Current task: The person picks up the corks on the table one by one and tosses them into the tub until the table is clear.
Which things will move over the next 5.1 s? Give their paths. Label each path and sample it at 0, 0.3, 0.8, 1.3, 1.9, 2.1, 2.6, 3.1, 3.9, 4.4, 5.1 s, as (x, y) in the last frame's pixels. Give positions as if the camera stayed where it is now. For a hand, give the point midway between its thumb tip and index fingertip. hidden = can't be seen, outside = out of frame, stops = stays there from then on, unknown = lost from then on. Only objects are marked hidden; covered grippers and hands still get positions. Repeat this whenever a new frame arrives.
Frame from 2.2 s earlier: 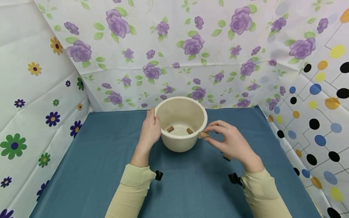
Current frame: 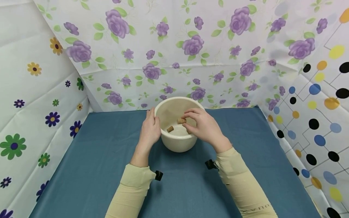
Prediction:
brown cork: (182, 121) (178, 134) hidden hidden hidden hidden hidden hidden hidden hidden hidden
right hand: (180, 121) (180, 121) (181, 122) (186, 121) (203, 121) (208, 124) (219, 134) (228, 145) (228, 157) (225, 157) (225, 158)

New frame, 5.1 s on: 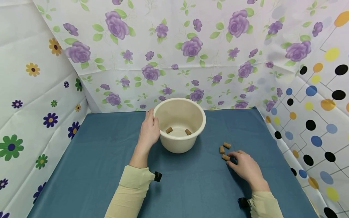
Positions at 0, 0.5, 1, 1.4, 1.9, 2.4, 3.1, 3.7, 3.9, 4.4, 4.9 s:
brown cork: (226, 157) (226, 158) (226, 158) (227, 158) (227, 156) (226, 154) (225, 151) (224, 147) (223, 145) (218, 139) (214, 134)
right hand: (223, 158) (224, 159) (225, 159) (225, 159) (224, 157) (224, 155) (223, 152) (222, 147) (221, 146) (216, 140) (212, 136)

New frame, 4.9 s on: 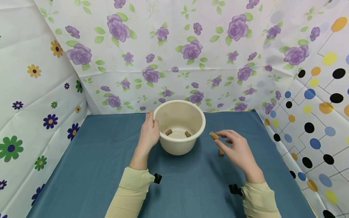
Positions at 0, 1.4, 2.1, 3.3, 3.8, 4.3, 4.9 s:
brown cork: (214, 136) (199, 125) (188, 122) (181, 120) (177, 136) hidden hidden
right hand: (212, 138) (197, 126) (186, 123) (180, 121) (178, 120) (179, 121) (184, 121)

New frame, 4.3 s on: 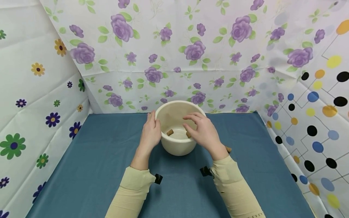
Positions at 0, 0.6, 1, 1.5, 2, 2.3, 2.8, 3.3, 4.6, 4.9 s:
right hand: (181, 122) (186, 122) (194, 121) (209, 124) (219, 129) (224, 132) (228, 140) (227, 147) stops

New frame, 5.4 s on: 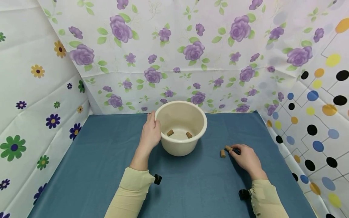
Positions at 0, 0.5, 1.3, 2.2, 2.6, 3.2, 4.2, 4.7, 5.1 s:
brown cork: (228, 148) (230, 147) (228, 139) (216, 127) (209, 123) (198, 122) (187, 122) (179, 116) (170, 129)
right hand: (226, 148) (228, 147) (226, 140) (214, 128) (207, 124) (196, 123) (186, 123) (179, 117) (180, 118)

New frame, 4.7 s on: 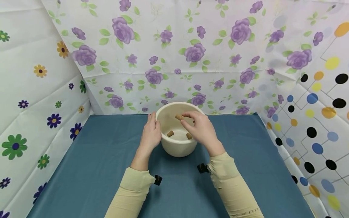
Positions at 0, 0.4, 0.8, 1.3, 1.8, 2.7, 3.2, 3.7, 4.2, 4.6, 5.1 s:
brown cork: (179, 117) (170, 129) stops
right hand: (179, 118) (180, 119) (182, 119) (203, 124) (226, 141) (219, 158) stops

